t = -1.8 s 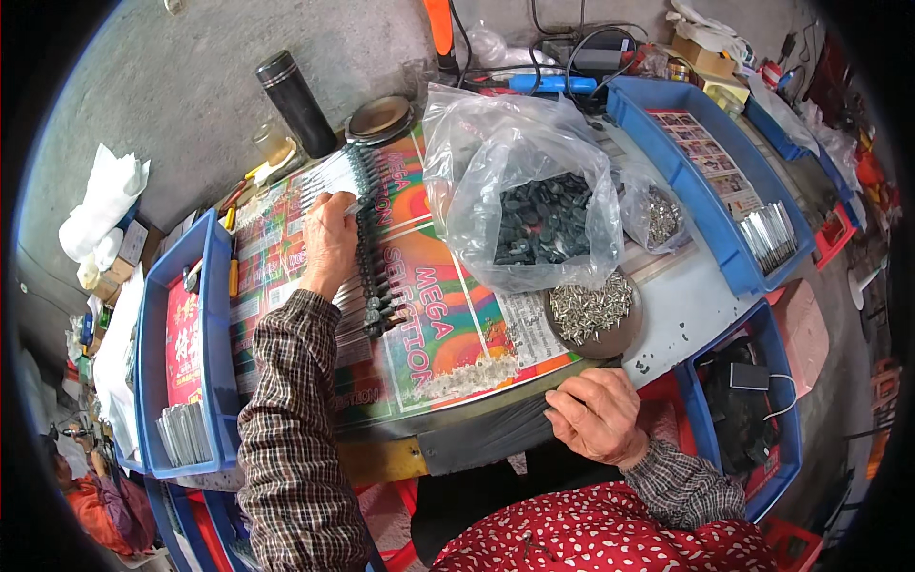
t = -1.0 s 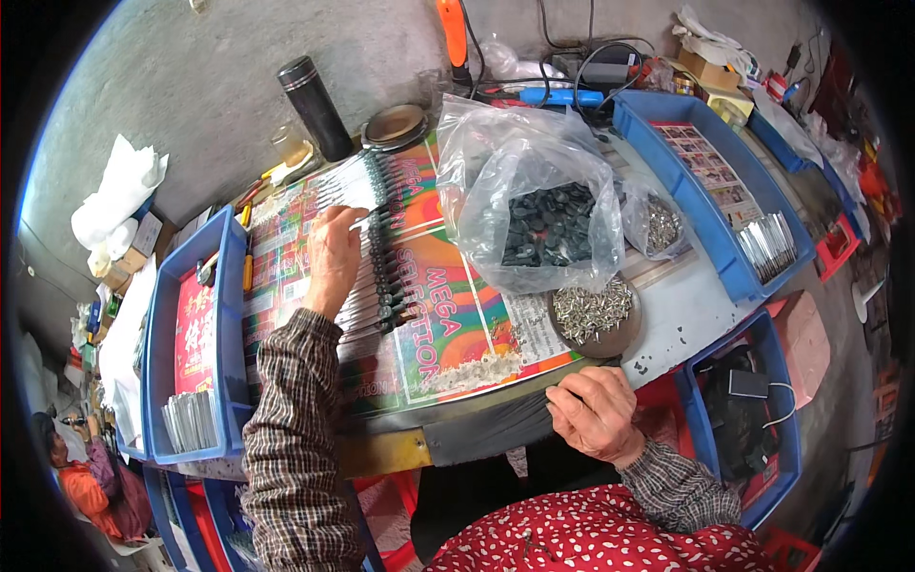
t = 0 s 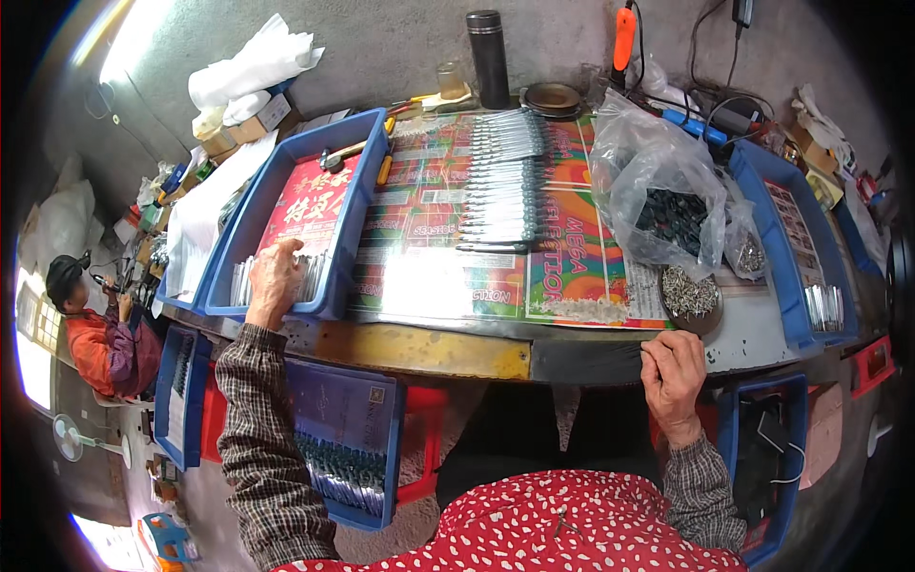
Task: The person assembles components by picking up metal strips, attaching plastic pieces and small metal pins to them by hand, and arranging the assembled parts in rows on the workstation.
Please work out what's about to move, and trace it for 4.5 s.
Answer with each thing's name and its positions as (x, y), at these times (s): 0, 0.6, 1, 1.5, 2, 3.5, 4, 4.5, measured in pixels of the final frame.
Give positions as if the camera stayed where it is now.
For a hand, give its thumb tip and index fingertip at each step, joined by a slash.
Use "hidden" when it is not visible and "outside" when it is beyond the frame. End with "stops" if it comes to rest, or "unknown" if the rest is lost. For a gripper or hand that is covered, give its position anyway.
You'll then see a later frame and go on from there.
metal strip: hidden hidden hidden hidden hidden (653, 397) (630, 409) (625, 408)
left hand: (300, 263)/(298, 250) (278, 248)/(278, 244) (269, 250)/(268, 244) (262, 249)/(255, 248) (275, 227)/(275, 206) (618, 402)/(614, 389) (622, 403)/(623, 396) (622, 401)/(625, 394)
right hand: (647, 354)/(650, 344) (687, 355)/(694, 347) (774, 308)/(778, 306) (808, 292)/(804, 282) (804, 288)/(800, 285) (649, 398)/(639, 379) (622, 419)/(625, 370) (617, 417)/(622, 370)

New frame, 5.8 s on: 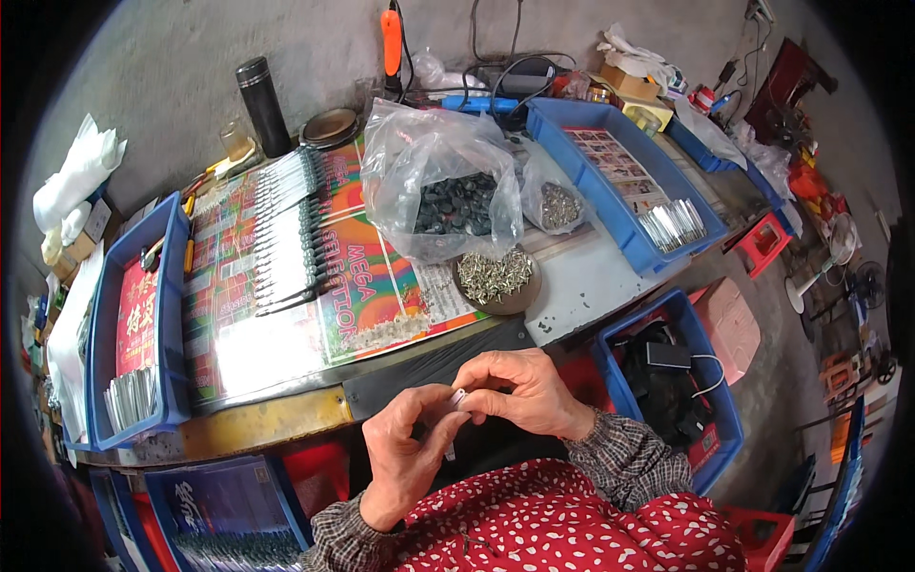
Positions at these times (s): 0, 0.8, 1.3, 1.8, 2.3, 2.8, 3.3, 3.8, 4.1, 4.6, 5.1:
metal strip: (452, 415) (418, 395) (413, 395) (415, 398) (416, 403) (433, 415) (443, 424) (450, 428) (449, 428) (451, 430) (446, 440)
metal strip: (456, 412) (420, 398) (415, 398) (418, 401) (419, 406) (436, 418) (445, 426) (452, 430) (451, 431) (454, 432) (448, 442)
dark plastic piece: hidden hidden hidden hidden (470, 232) (467, 393) (471, 406) (474, 410) (472, 413) (467, 418) (464, 426)
left hand: (464, 415)/(453, 396) (423, 400)/(419, 385) (415, 400)/(411, 384) (420, 402)/(416, 388) (419, 408)/(415, 392) (437, 420)/(434, 401) (447, 432)/(446, 410) (448, 435)/(450, 415) (445, 437)/(449, 417) stops
right hand: (462, 401)/(455, 386) (476, 218)/(479, 210) (470, 214)/(477, 208) (476, 217)/(477, 214) (473, 243)/(472, 223) (478, 402)/(467, 376) (485, 412)/(471, 393) (486, 415)/(472, 396) (485, 417)/(470, 400) (479, 421)/(463, 407) (474, 427)/(464, 413)

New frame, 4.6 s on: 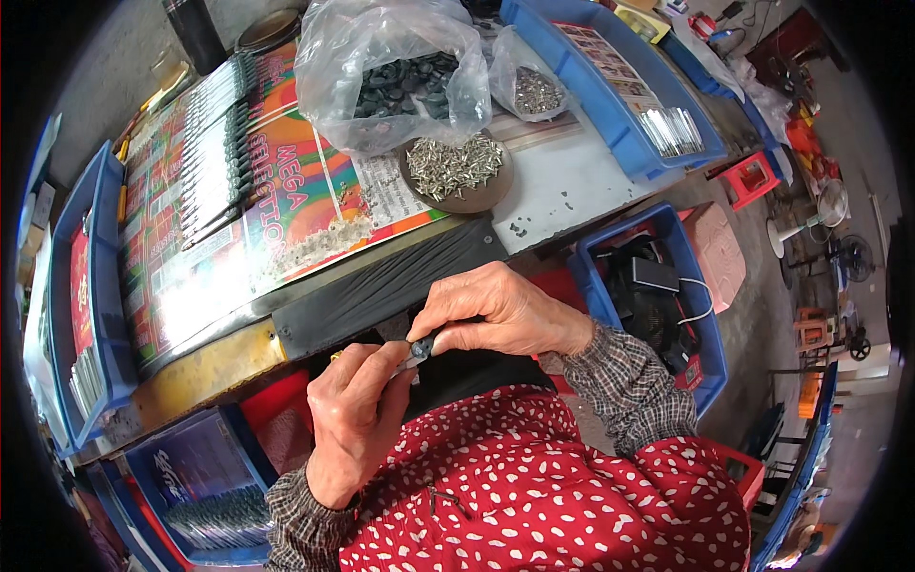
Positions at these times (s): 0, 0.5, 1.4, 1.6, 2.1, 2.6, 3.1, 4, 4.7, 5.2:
metal strip: (405, 363) (401, 374) (405, 377) (405, 378) (398, 373) (394, 360) (369, 345) (386, 360) (402, 369) (392, 361)
metal strip: (407, 366) (403, 377) (407, 379) (407, 380) (400, 375) (397, 363) (372, 348) (389, 362) (403, 372) (393, 364)
dark plastic piece: (422, 347) (420, 356) (421, 362) (421, 364) (415, 356) (415, 343) (390, 328) (408, 340) (415, 354) (410, 354)
small metal pin: hidden hidden hidden hidden hidden hidden hidden (425, 308) (412, 347) hidden
left hand: (402, 374)/(401, 349) (406, 376)/(401, 354) (411, 376)/(405, 358) (412, 376)/(406, 359) (406, 371)/(400, 352) (400, 356)/(397, 336) (378, 352)/(370, 327) (395, 365)/(387, 341) (409, 369)/(403, 347) (401, 367)/(401, 343)
right hand: (437, 352)/(416, 334) (433, 358)/(420, 341) (432, 361)/(424, 354) (431, 362)/(423, 354) (425, 358)/(418, 344) (433, 339)/(424, 314) (467, 222)/(467, 195) (435, 304)/(440, 291) (420, 348)/(422, 334) (423, 362)/(422, 346)

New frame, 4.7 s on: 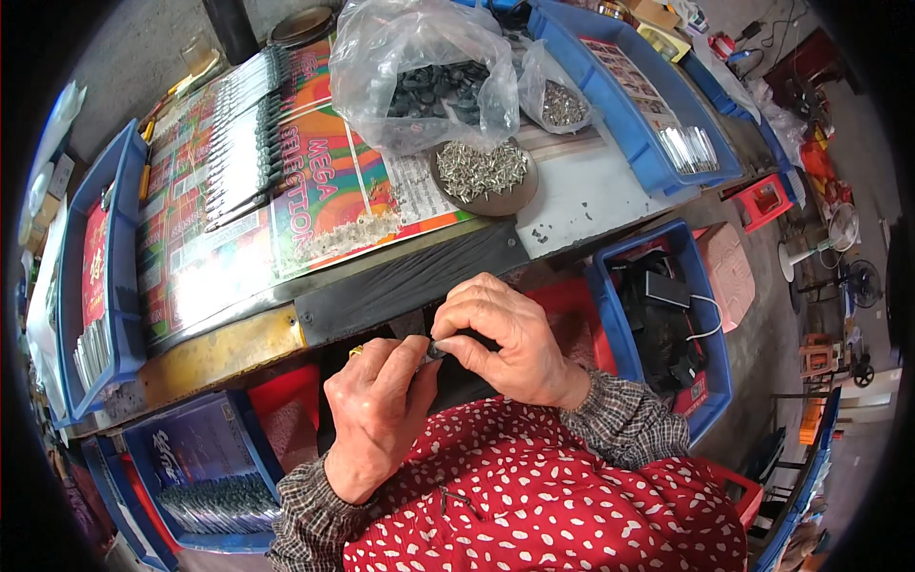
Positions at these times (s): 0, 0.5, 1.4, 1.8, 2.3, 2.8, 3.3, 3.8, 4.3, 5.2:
metal strip: (420, 365) (411, 357) (395, 343) (396, 348) (407, 362) (413, 360) hidden hidden hidden (295, 277)
metal strip: (422, 368) (412, 360) (396, 346) (399, 351) (410, 365) (415, 363) hidden hidden hidden (296, 280)
dark plastic piece: (435, 350) (430, 351) (412, 327) (417, 331) (427, 345) (430, 344) (420, 341) (421, 345) (380, 313) (314, 256)
small metal pin: hidden hidden hidden (481, 220) (430, 340) (431, 342) hidden hidden hidden hidden
left hand: (427, 366)/(423, 343) (419, 363)/(421, 339) (399, 346)/(395, 324) (404, 354)/(398, 330) (418, 367)/(412, 341) (423, 364)/(416, 340) (414, 359)/(410, 336) (414, 355)/(412, 333) (410, 345)/(409, 326) (306, 274)/(299, 245)
right hand: (440, 345)/(444, 331) (442, 360)/(443, 343) (480, 229)/(490, 200) (490, 224)/(495, 219) (440, 348)/(445, 331) (439, 346)/(445, 338) (441, 355)/(435, 341) (422, 332)/(424, 344) (417, 317)/(414, 331) (428, 277)/(435, 256)

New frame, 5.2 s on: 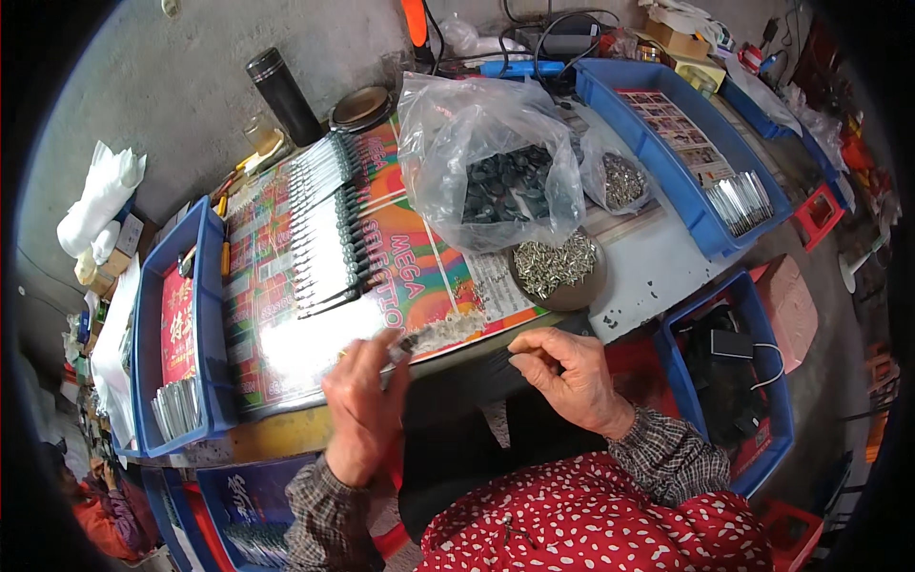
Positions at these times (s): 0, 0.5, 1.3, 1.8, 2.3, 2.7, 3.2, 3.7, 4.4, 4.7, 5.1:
metal strip: (389, 363) (313, 219) (320, 188) hidden hidden hidden hidden hidden hidden hidden hidden
metal strip: (390, 366) (315, 222) (321, 189) hidden hidden hidden hidden hidden hidden hidden hidden
dark plastic piece: (406, 345) (328, 207) (344, 186) hidden hidden hidden hidden hidden hidden hidden hidden
left hand: (399, 359)/(392, 336) (314, 227)/(315, 209) (331, 195)/(336, 180) (324, 252)/(328, 237) (213, 357)/(211, 344) (202, 387)/(200, 382) (189, 374)/(185, 377) (175, 372)/(170, 368) (197, 371)/(192, 356) (250, 374)/(247, 363) (293, 384)/(292, 370)
right hand: (512, 366)/(518, 346) (505, 368)/(511, 360) (506, 374)/(510, 365) (505, 370)/(509, 361) (518, 357)/(521, 352) (515, 354)/(519, 350) (531, 359)/(535, 355) (678, 229)/(681, 227) (729, 187)/(716, 177) (731, 182)/(721, 171) (741, 187)/(738, 186)

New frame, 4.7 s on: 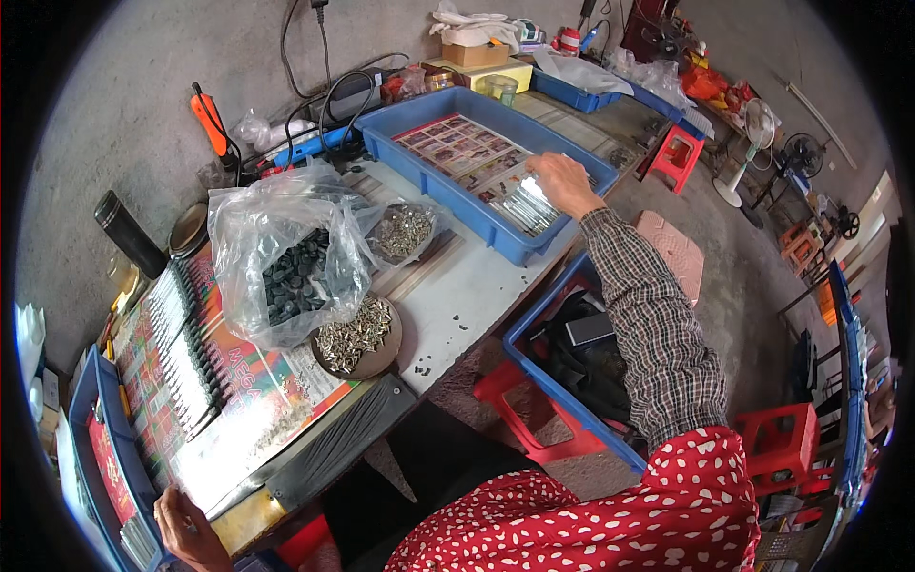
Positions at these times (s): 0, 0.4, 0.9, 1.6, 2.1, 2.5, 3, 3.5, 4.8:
metal strip: hidden hidden (261, 489) (363, 495) (366, 492) (365, 490) (364, 488) (381, 509) (328, 481)
metal strip: hidden hidden (494, 210) (377, 484) (375, 486) (374, 485) (370, 484) (384, 506) (331, 483)
left hand: (173, 498)/(167, 489) (204, 498)/(198, 486) (266, 497)/(259, 487) (358, 489)/(358, 483) (363, 487)/(363, 475) (364, 486)/(364, 477) (360, 483)/(362, 475) (385, 501)/(384, 493) (335, 487)/(321, 475)
right hand: (541, 175)/(528, 168) (554, 175)/(552, 175) (495, 225)/(501, 219) (380, 498)/(342, 463) (381, 494)/(341, 461) (381, 494)/(342, 459) (377, 494)/(338, 457) (384, 497)/(372, 488) (326, 263)/(339, 264)

